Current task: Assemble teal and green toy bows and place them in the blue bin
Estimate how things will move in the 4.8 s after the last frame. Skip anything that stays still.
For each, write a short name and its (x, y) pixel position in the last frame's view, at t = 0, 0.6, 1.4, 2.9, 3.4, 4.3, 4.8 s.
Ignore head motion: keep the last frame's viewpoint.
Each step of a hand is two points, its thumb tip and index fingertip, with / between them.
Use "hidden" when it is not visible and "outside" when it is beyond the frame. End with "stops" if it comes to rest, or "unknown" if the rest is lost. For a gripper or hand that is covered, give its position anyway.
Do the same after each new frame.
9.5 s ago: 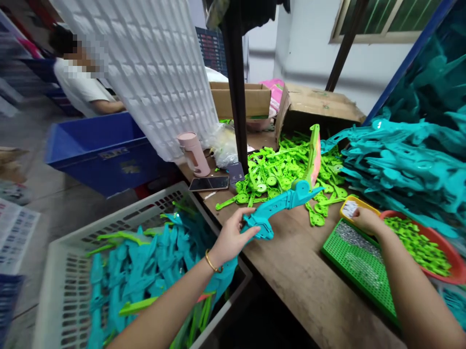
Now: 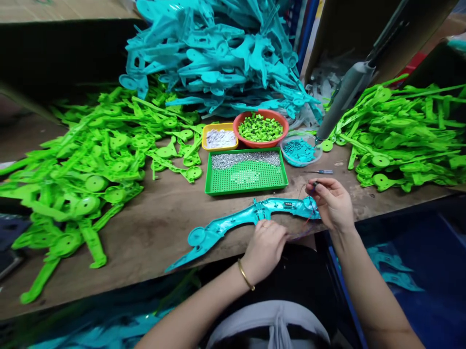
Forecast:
teal bow body half with wires: (261, 210) (262, 211) (260, 203) (267, 218) (264, 219) (260, 219) (258, 217)
left hand: (287, 236)/(289, 240) (217, 233)/(215, 226) (236, 220)/(232, 207) (161, 244)/(163, 236) (179, 260)/(184, 255) (238, 225)/(242, 225) (252, 212)/(251, 212)
right hand: (318, 186)/(320, 182) (304, 189)/(306, 185) (308, 193)/(307, 188) unknown

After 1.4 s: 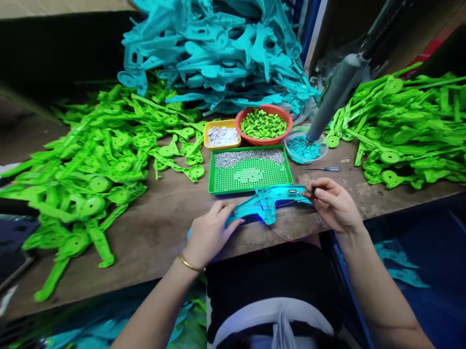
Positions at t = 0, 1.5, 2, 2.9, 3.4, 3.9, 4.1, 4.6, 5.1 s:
teal bow body half with wires: (265, 203) (272, 217) (269, 218) (265, 217) stops
left hand: (240, 219)/(236, 206) (166, 245)/(168, 236) (184, 260)/(190, 255) (243, 224)/(246, 224) (257, 212)/(255, 212) (270, 254)/(272, 254) (257, 224)/(260, 215) (249, 220)/(252, 218) (248, 220)/(252, 218)

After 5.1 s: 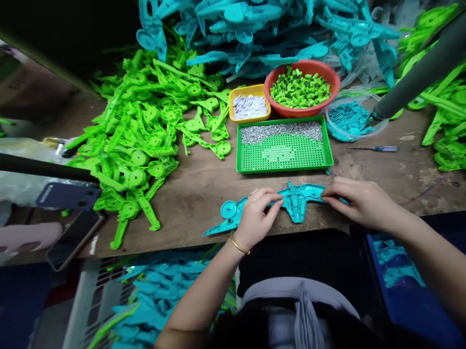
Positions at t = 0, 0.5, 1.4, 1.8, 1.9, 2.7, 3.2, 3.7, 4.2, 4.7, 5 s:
left hand: (281, 203)/(285, 201) (287, 205)/(288, 203) (289, 213)/(288, 206) (286, 221)/(280, 211) (291, 213)/(289, 209) (295, 209)/(288, 203) (278, 207)/(278, 202) (285, 205)/(280, 204) (270, 202)/(271, 203) (265, 198)/(267, 201) (265, 199)/(269, 201)
right hand: (328, 199)/(324, 199) (316, 193)/(318, 195) (307, 194)/(308, 197) (308, 194)/(309, 197) (309, 193)/(310, 196) (311, 199)/(302, 197) (299, 199)/(294, 193) (299, 200)/(294, 194) (303, 198)/(299, 198) (304, 202)/(298, 200) (307, 205)/(301, 203)

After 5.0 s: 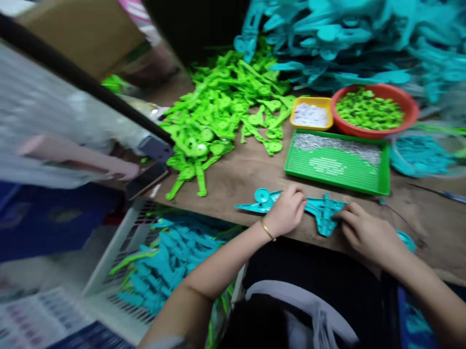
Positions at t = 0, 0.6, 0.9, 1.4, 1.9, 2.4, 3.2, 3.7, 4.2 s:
teal bow body half with wires: (325, 212) (323, 213) (320, 210) (324, 210) (327, 210) (331, 211) (336, 218) (316, 209) (323, 206)
green bow limb with round disc: (199, 176) (199, 176) (199, 176) (199, 176) (199, 176) (199, 176) (199, 176) (198, 177) (181, 167)
left hand: (305, 202)/(307, 205) (302, 200)/(303, 204) (301, 198)/(303, 201) (301, 195)/(304, 200) (295, 186)/(296, 187) (244, 172)/(242, 171) (232, 210)/(240, 210) (204, 191)/(200, 191) (166, 177)/(180, 181)
right hand: (343, 222)/(335, 219) (343, 229)/(329, 220) (344, 226)/(327, 219) (344, 223)/(332, 220) (389, 224)/(394, 205) (381, 241)/(416, 230) (244, 222)/(237, 202) (308, 211)/(308, 204) (304, 208)/(303, 202)

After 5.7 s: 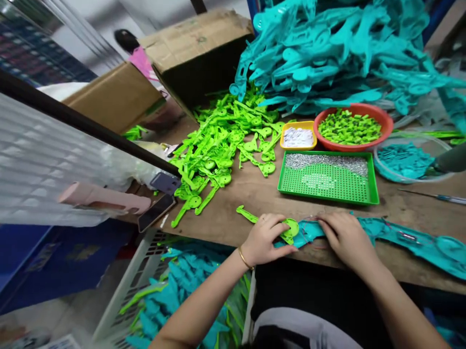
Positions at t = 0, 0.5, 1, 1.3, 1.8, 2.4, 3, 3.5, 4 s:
teal bow body half with wires: (349, 230) (350, 227) (350, 226) (350, 226) (352, 220) stops
green bow limb with round disc: (268, 223) (267, 214) (264, 216) (264, 218) (268, 219) (260, 216) (259, 216) (264, 217) (266, 215)
left hand: (297, 250)/(292, 230) (286, 242)/(292, 219) (287, 244)/(292, 219) (286, 247)/(292, 222) (297, 242)/(297, 223) (251, 223)/(252, 221) (250, 210)/(255, 211) (256, 211)/(258, 214) (257, 211)/(259, 212)
right hand: (321, 223)/(318, 218) (321, 222)/(318, 217) (320, 221)/(318, 218) (320, 222)/(318, 217) (306, 225)/(292, 220) (265, 221)/(266, 223) (265, 235)/(263, 229) (268, 233)/(265, 231) (270, 232)/(267, 231)

